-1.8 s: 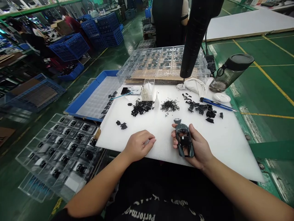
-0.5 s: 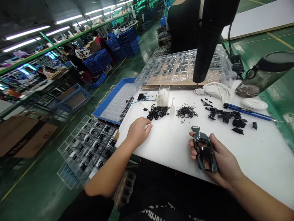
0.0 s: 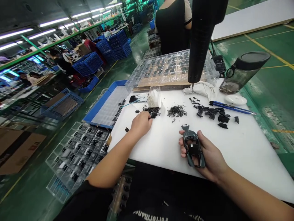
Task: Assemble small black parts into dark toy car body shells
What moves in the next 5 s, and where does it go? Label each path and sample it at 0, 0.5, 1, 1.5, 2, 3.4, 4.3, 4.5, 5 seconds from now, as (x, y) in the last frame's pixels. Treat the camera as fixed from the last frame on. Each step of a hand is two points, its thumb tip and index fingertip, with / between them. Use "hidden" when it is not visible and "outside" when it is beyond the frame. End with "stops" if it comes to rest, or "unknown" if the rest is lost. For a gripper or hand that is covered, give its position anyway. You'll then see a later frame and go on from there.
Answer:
dark toy car body shell: (193, 149) (192, 149) (193, 149) (192, 149) (190, 152) (191, 162) (180, 152) stops
left hand: (151, 119)/(150, 118) (148, 120)/(148, 121) (152, 133)/(154, 133) (159, 137)/(168, 133) (183, 141)/(190, 140) (179, 162)/(195, 137) (176, 158)/(182, 131) (176, 159)/(182, 132) (174, 154)/(176, 132)
right hand: (196, 132)/(182, 132) (194, 130)/(180, 132) (195, 131)/(180, 132) (194, 131)/(179, 132) (192, 131)/(178, 136) (189, 134)/(169, 143) (180, 160)/(174, 145) (180, 160)/(174, 147) (179, 160)/(177, 147)

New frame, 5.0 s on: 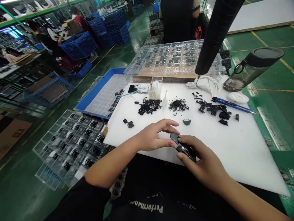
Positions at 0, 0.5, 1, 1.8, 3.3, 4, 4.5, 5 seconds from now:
dark toy car body shell: (183, 146) (179, 146) (171, 152) (177, 150) (178, 150) (177, 152) stops
black electric screwdriver: (218, 28) (218, 28) (218, 28) hidden (189, 84) (194, 90) (195, 93) (193, 93)
left hand: (175, 148)/(179, 126) (173, 127)/(173, 131) (173, 131)/(168, 136) unknown
right hand: (179, 153)/(178, 141) (183, 138)/(175, 134) (176, 139)/(166, 136) (182, 139)/(176, 136) (184, 138)/(181, 136) stops

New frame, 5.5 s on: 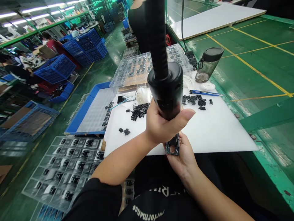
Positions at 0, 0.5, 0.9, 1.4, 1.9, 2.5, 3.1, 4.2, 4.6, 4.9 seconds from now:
dark toy car body shell: (172, 145) (169, 138) (158, 132) (165, 133) (165, 133) (165, 133) (164, 132) (183, 132) (182, 137) (181, 139)
black electric screwdriver: (167, 94) (144, 70) (170, 80) (159, 77) (151, 67) (155, 62) (185, 30) (175, 17) stops
left hand: (195, 111)/(181, 98) (161, 76)/(156, 64) (184, 85)/(174, 80) (176, 82)/(166, 75) (171, 80)/(170, 64) (171, 78)/(171, 70) (192, 7)/(212, 22) unknown
right hand: (177, 128)/(172, 128) (170, 130)/(167, 132) (159, 136)/(158, 136) (172, 119)/(172, 118) (173, 120)/(172, 121) (173, 124)/(175, 115) (164, 138)/(165, 124) (185, 126)/(171, 130) (185, 129)/(173, 138) (184, 132)/(174, 142)

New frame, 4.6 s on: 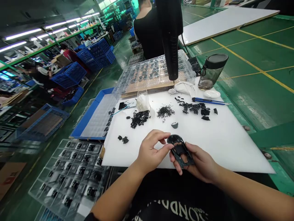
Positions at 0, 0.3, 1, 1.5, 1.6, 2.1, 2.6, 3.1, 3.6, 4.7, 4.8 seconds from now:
dark toy car body shell: (180, 151) (179, 153) (173, 173) (171, 170) (171, 171) (172, 172) (173, 172) (174, 172) (176, 172) (176, 162) (177, 161)
left hand: (171, 146)/(170, 135) (170, 148)/(171, 141) (169, 179)/(169, 166) (182, 191)/(167, 163) (181, 187)/(168, 165) (180, 188)/(169, 166) (166, 171)/(167, 167) (166, 171)/(169, 164) (171, 177)/(171, 166) (171, 163)/(170, 151) (173, 160)/(170, 149)
right hand: (184, 141)/(172, 151) (183, 146)/(172, 155) (177, 187)/(167, 159) (176, 182)/(166, 159) (177, 182)/(166, 160) (178, 183)/(167, 159) (177, 183)/(169, 156) (178, 181)/(170, 156) (182, 179)/(172, 157) (183, 159)/(171, 166) (183, 154)/(172, 167)

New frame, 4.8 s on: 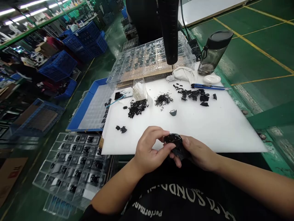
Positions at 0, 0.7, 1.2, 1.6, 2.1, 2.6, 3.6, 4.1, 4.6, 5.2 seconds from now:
dark toy car body shell: (176, 145) (174, 147) (178, 142) (182, 142) (180, 144) (179, 144) (176, 139) stops
left hand: (172, 145)/(169, 134) (169, 140)/(169, 135) (180, 139)/(172, 130) (181, 140)/(179, 130) (169, 135)/(171, 129) (169, 133)/(168, 129) (166, 129)/(164, 126) (167, 131)/(165, 127) stops

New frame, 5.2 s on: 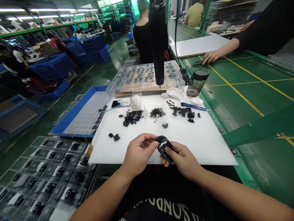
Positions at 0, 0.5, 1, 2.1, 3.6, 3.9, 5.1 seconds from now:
dark toy car body shell: (166, 149) (167, 149) (167, 149) (165, 154) (162, 146) (160, 147) (163, 146)
left hand: (158, 141)/(156, 139) (158, 143)/(157, 140) (157, 142)/(158, 139) (151, 149)/(155, 144) (150, 139)/(154, 137) (149, 141)/(152, 137) (147, 138)/(155, 134)
right hand: (163, 146)/(162, 154) (165, 146)/(164, 153) (164, 148)/(163, 152) (163, 159)/(163, 141) (164, 153)/(166, 136) (165, 154)/(166, 139) (164, 152)/(167, 138)

